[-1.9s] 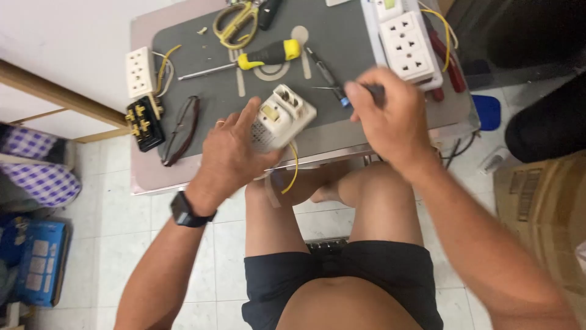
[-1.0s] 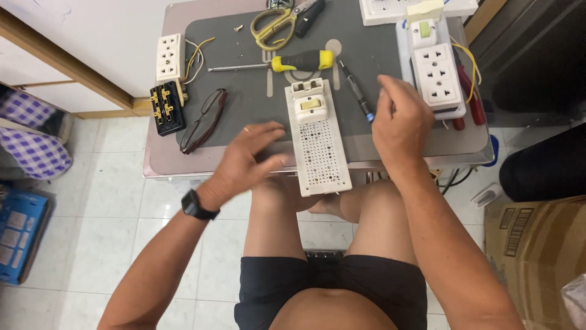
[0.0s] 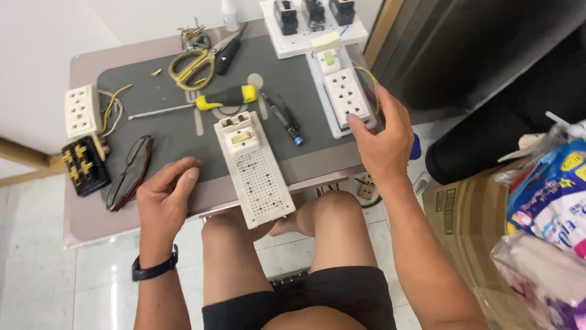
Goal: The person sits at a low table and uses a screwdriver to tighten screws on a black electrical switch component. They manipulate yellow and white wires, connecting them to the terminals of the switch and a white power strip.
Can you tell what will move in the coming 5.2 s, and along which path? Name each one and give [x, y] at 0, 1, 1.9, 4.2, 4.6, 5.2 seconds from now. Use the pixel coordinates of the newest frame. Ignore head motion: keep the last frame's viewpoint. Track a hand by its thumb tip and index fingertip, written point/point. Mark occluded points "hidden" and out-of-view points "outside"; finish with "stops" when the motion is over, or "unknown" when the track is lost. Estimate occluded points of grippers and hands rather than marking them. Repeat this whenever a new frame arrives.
white perforated board with switch: [254, 169] [254, 169] [248, 161] [216, 171] stops
black socket block with brass terminals: [85, 166] [75, 163] [202, 166] [269, 152] stops
short yellow wire: [112, 101] [112, 101] [112, 101] [112, 101] [117, 107] [123, 116]
short white wire: [121, 107] [121, 107] [121, 107] [121, 107] [121, 107] [114, 123]
left hand: [194, 169]/[193, 158] [87, 178]/[65, 159] [215, 191]/[184, 153] [99, 91]/[103, 93] [101, 85]/[108, 72] [115, 82]/[109, 86]
right hand: [351, 115]/[379, 89] [318, 140]/[314, 136] [233, 207]/[232, 167] unknown

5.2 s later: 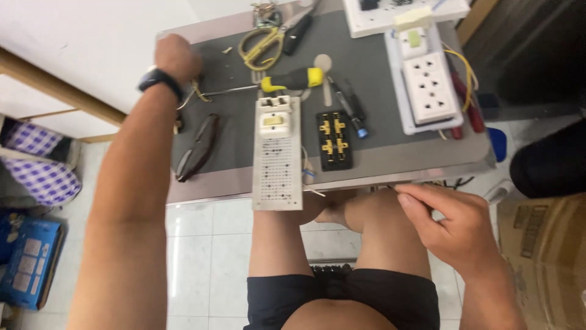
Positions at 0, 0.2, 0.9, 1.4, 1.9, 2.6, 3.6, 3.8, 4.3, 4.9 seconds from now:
gray screwdriver with blue cap: [346, 107] [346, 107] [346, 107] [385, 80] [381, 78] [386, 86] [401, 107] [404, 108] [357, 80] [155, 45]
short yellow wire: [197, 90] [196, 71] [179, 62] [336, 97] [355, 85] stops
short white wire: [189, 96] [183, 79] [181, 73] [347, 90] [356, 91] stops
left hand: [192, 57]/[186, 60] [183, 50]/[178, 40] [173, 30]/[157, 30] [337, 54]/[346, 72] [288, 56]/[275, 61] [397, 112]/[398, 96] [186, 159]/[179, 153] [187, 161]/[187, 152] [144, 148]/[155, 145] [140, 150]/[146, 170]
right hand: [406, 197]/[400, 188] [395, 174]/[389, 165] [365, 116]/[366, 102] [395, 103]/[396, 84] [400, 101]/[398, 86] [405, 82]/[398, 82] [426, 114]/[425, 113] [417, 121]/[427, 112] [387, 78]/[394, 75] [158, 34]/[166, 38]

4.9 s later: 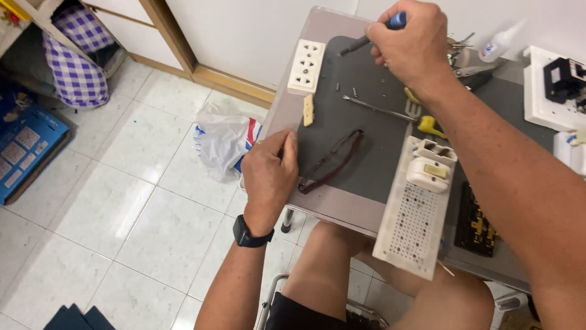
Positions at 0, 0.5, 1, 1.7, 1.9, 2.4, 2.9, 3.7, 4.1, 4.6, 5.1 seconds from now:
gray screwdriver with blue cap: [368, 38] [347, 51] [349, 34] [427, 59] [531, 124] outside [585, 278] [580, 281] [575, 272] outside outside
small metal screw: hidden [323, 76] [326, 56] [378, 81] [455, 132] [548, 245] [512, 243] [503, 238] [495, 225] [508, 241] [512, 242]
left hand: [287, 135]/[282, 160] [286, 137]/[284, 160] [284, 137]/[283, 161] [286, 139]/[292, 144] [283, 138]/[286, 157] [430, 228]/[436, 226] [476, 258]/[478, 235] [490, 246]/[493, 224] [511, 240]/[508, 230] [505, 244]/[503, 237] [513, 251]/[497, 256]
right hand: [371, 26]/[377, 35] [354, 37]/[353, 40] [353, 23]/[358, 26] [438, 53]/[442, 56] [554, 112]/[558, 150] outside outside [585, 288]/outside outside outside outside

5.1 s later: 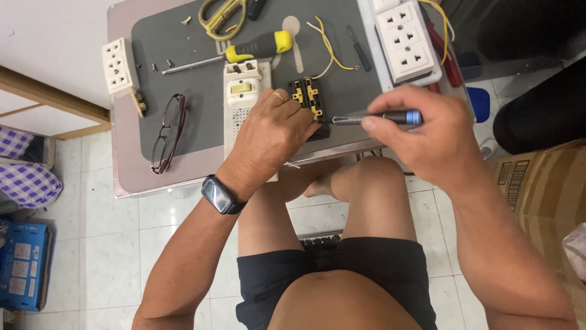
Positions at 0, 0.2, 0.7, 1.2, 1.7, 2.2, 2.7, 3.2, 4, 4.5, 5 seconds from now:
gray screwdriver with blue cap: [371, 118] [372, 111] [374, 110] [411, 90] [441, 86] [453, 86] [422, 86] [389, 94] [388, 102] [385, 111] [382, 110]
short yellow wire: [331, 49] [331, 49] [331, 49] [331, 49] [331, 49] [346, 56] [313, 68] [286, 87] [277, 78] [275, 82] [279, 83]
short white wire: [331, 55] [331, 55] [331, 55] [331, 55] [331, 55] [348, 70] [328, 56] stops
small metal screw: [308, 111] [309, 110] [311, 108] [350, 69] [380, 56] [391, 55] [351, 57] [316, 67] [317, 75] [318, 85] [318, 83]
left hand: [317, 117]/[297, 129] [318, 117]/[296, 129] [326, 115]/[318, 92] [337, 118]/[301, 50] [311, 59]/[310, 63] [340, 54]/[327, 63] [305, 74]/[305, 82] [269, 94]/[260, 113] [283, 76]/[283, 75] [273, 71]/[275, 84] [282, 73]/[279, 85]
right hand: [369, 120]/[373, 115] [368, 114]/[371, 110] [373, 110]/[380, 106] [416, 87]/[423, 88] [448, 86]/[456, 89] [461, 89]/[467, 89] [431, 88]/[438, 89] [396, 95]/[404, 96] [394, 103]/[402, 102] [389, 111]/[400, 109] [385, 109]/[394, 107]

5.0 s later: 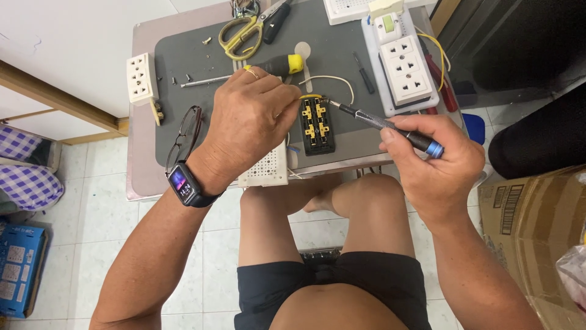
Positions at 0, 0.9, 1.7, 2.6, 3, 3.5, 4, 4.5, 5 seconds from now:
gray screwdriver with blue cap: [385, 126] [376, 130] [398, 124] [408, 121] [420, 117] stops
short yellow wire: [300, 97] [305, 99] [340, 100] [359, 120] stops
short white wire: [335, 78] [335, 78] [335, 78] [358, 109] [359, 97] [361, 97] stops
small metal screw: [329, 101] [326, 102] [356, 111] hidden hidden hidden hidden hidden hidden
left hand: [297, 90]/[293, 100] [298, 96]/[298, 109] [314, 102]/[310, 112] [357, 104]/[346, 117] [361, 99]/[363, 100] [361, 95]/[363, 95] [367, 99]/[371, 96] [364, 94]/[366, 95] [368, 94]/[371, 91]
right hand: [388, 126]/[396, 124] [377, 131]/[390, 127] [397, 118]/[403, 122] [407, 116]/[416, 111] [429, 111]/[433, 110] [428, 112]/[430, 116] [426, 113]/[431, 116] [426, 116]/[433, 118] [424, 118]/[431, 112]

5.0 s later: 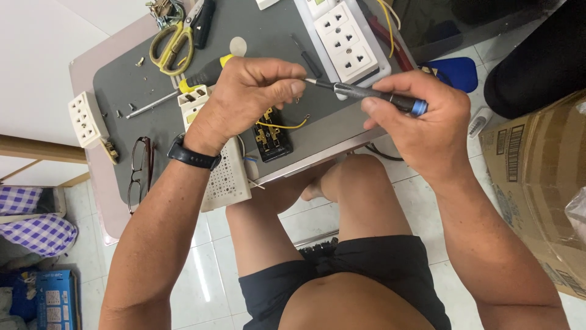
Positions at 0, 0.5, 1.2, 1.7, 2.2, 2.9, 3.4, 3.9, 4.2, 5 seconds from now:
gray screwdriver with blue cap: [365, 93] [382, 89] [392, 100] [394, 99] [391, 102] [356, 110] [345, 109] [330, 101] [312, 100] [328, 103]
short yellow wire: [281, 126] [297, 122] [288, 108] [305, 102] [304, 99] [305, 106] [306, 107] [305, 108] [296, 109] [300, 117]
short white wire: [298, 91] [242, 76] stops
small metal screw: hidden [319, 75] [331, 94] [335, 92] hidden hidden hidden hidden hidden hidden
left hand: [301, 85]/[307, 79] [281, 123]/[288, 131] [306, 106]/[320, 100] [304, 78]/[298, 100] [309, 83]/[293, 103] [300, 96]/[297, 112] [303, 95]/[303, 109] [296, 97]/[290, 104] [299, 103]/[301, 112] [305, 111]/[296, 120]
right hand: [367, 98]/[373, 90] [383, 91]/[391, 85] [392, 99]/[400, 96] [395, 97]/[402, 94] [386, 101]/[394, 96] [359, 106]/[360, 107] [344, 106]/[348, 108] [333, 104]/[329, 106] [300, 112]/[324, 102] [324, 108]/[331, 103]

